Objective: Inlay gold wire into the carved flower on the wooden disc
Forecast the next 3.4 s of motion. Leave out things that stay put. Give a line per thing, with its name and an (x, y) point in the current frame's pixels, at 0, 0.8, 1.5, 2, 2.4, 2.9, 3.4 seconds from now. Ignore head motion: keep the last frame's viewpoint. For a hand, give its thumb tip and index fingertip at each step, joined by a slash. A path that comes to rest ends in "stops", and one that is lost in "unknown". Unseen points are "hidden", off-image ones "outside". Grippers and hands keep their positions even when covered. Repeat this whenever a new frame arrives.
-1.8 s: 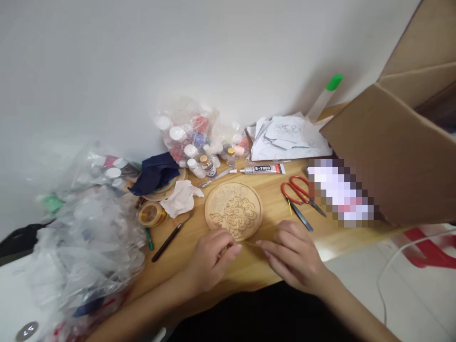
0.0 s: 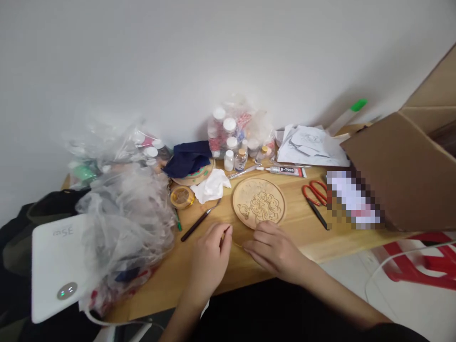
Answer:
thin gold wire strand: (238, 244) (260, 271) (277, 277) (281, 254) (281, 230) (283, 226) (286, 230)
left hand: (228, 229)/(233, 230) (245, 251)/(250, 242) (256, 255)/(258, 245) (263, 238)/(263, 229) (265, 219)/(264, 212) (267, 214)/(269, 208) (274, 217)/(273, 214)
right hand: (248, 248)/(245, 248) (270, 276)/(265, 273) (300, 287)/(293, 286) (303, 258)/(296, 256) (301, 234)/(295, 233) (303, 230)/(298, 225) (304, 232)/(298, 231)

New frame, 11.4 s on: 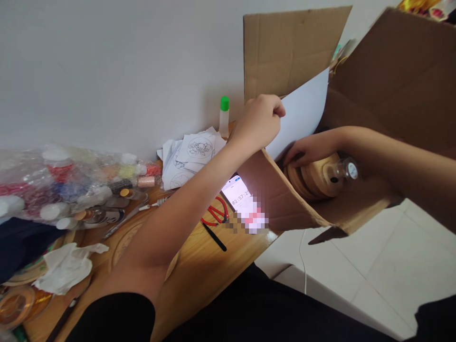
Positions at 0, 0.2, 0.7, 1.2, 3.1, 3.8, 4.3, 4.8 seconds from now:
large white paper sheet with drawing: (302, 112) (301, 112) (301, 112) (300, 113) (334, 168) stops
left hand: (268, 117)/(286, 119) (268, 116)/(285, 119) (268, 116)/(285, 119) (267, 116)/(285, 118) (311, 307)/(304, 312) (122, 305)/(131, 288) (125, 286)/(132, 273) (123, 284)/(130, 275)
right hand: (293, 168)/(284, 172) (292, 167)/(285, 171) (292, 167)/(285, 170) (291, 166)/(282, 172) (399, 286)/(359, 247) (196, 246)/(193, 245) (179, 229)/(182, 228) (181, 227)/(186, 225)

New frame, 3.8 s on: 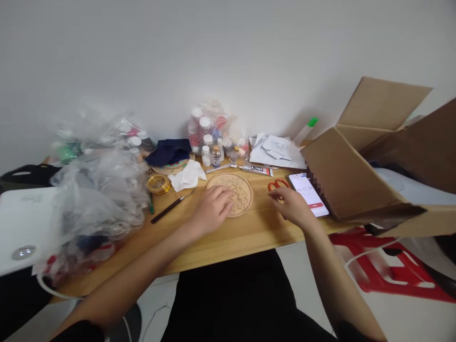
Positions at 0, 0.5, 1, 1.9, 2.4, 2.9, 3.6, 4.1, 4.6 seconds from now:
left hand: (233, 201)/(236, 196) (226, 197)/(230, 194) (223, 197)/(229, 194) (222, 197)/(229, 197) (223, 197)/(229, 198) (223, 196)/(229, 197) (223, 197)/(228, 198) (226, 196)/(230, 196) (228, 198)/(228, 198)
right hand: (273, 199)/(268, 200) (255, 188)/(254, 190) (256, 188)/(256, 190) (260, 190)/(257, 191) (259, 191)/(255, 192) (259, 191)/(254, 192) (263, 204)/(254, 191) (251, 220)/(240, 211) (239, 225)/(230, 220)

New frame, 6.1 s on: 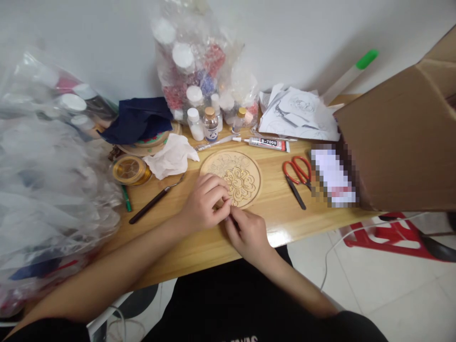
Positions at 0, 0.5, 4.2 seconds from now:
right hand: (228, 216)/(223, 217) (228, 215)/(224, 218) (231, 219)/(211, 223)

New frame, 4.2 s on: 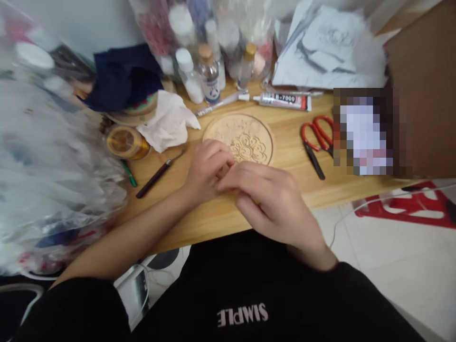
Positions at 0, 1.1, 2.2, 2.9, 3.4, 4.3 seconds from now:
thin gold wire strand: hidden hidden hidden (238, 180) (241, 178) (257, 167)
right hand: (238, 189)/(216, 195) (234, 189)/(225, 192) (234, 190)/(224, 181) (245, 194)/(233, 184) (261, 188)/(243, 180) (281, 168)/(275, 165)

